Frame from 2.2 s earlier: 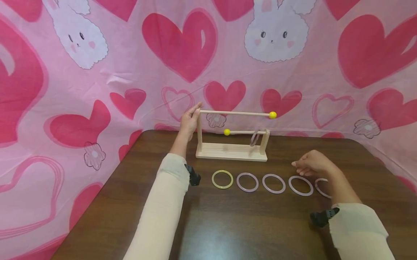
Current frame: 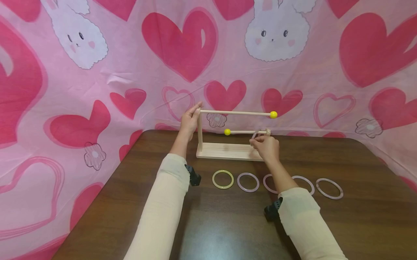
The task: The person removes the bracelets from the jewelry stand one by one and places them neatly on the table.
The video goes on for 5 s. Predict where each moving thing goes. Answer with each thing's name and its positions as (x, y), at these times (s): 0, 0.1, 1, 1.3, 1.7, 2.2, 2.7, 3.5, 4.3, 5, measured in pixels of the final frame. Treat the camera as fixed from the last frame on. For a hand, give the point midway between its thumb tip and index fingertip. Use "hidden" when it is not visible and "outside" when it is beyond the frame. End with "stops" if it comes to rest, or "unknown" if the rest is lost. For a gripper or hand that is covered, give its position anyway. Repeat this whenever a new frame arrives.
pale pink translucent bangle bracelet: (257, 137) (257, 138) (256, 137) (255, 136) (253, 136) (250, 136) (247, 136) (241, 135) (235, 135) (231, 135)
right hand: (252, 140) (252, 140) (255, 139) (254, 139) (253, 138) (251, 138) (249, 138) (244, 138) (239, 138) (235, 138)

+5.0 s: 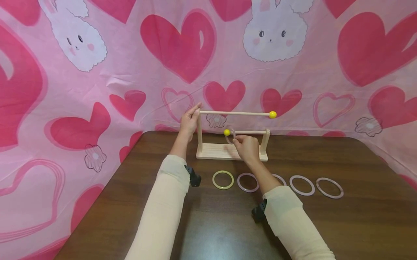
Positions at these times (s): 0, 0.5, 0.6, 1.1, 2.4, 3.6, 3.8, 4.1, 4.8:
pale pink translucent bangle bracelet: (230, 135) (228, 135) (228, 135) (230, 135) (249, 134) (267, 133) (270, 133) (277, 134) (288, 137)
right hand: (234, 138) (234, 138) (234, 138) (238, 138) (259, 137) (279, 137) (282, 137) (288, 138) (300, 142)

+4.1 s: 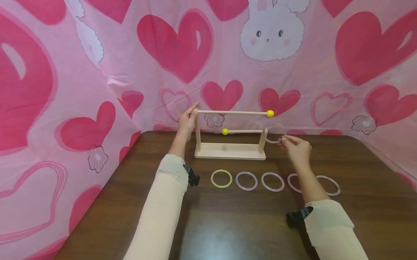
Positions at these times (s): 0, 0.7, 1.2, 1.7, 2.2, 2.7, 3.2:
pale pink translucent bangle bracelet: (274, 133) (286, 136) (294, 138) (301, 140) (312, 144) (323, 148) (338, 152)
right hand: (285, 137) (298, 141) (304, 142) (312, 144) (323, 149) (335, 154) (350, 160)

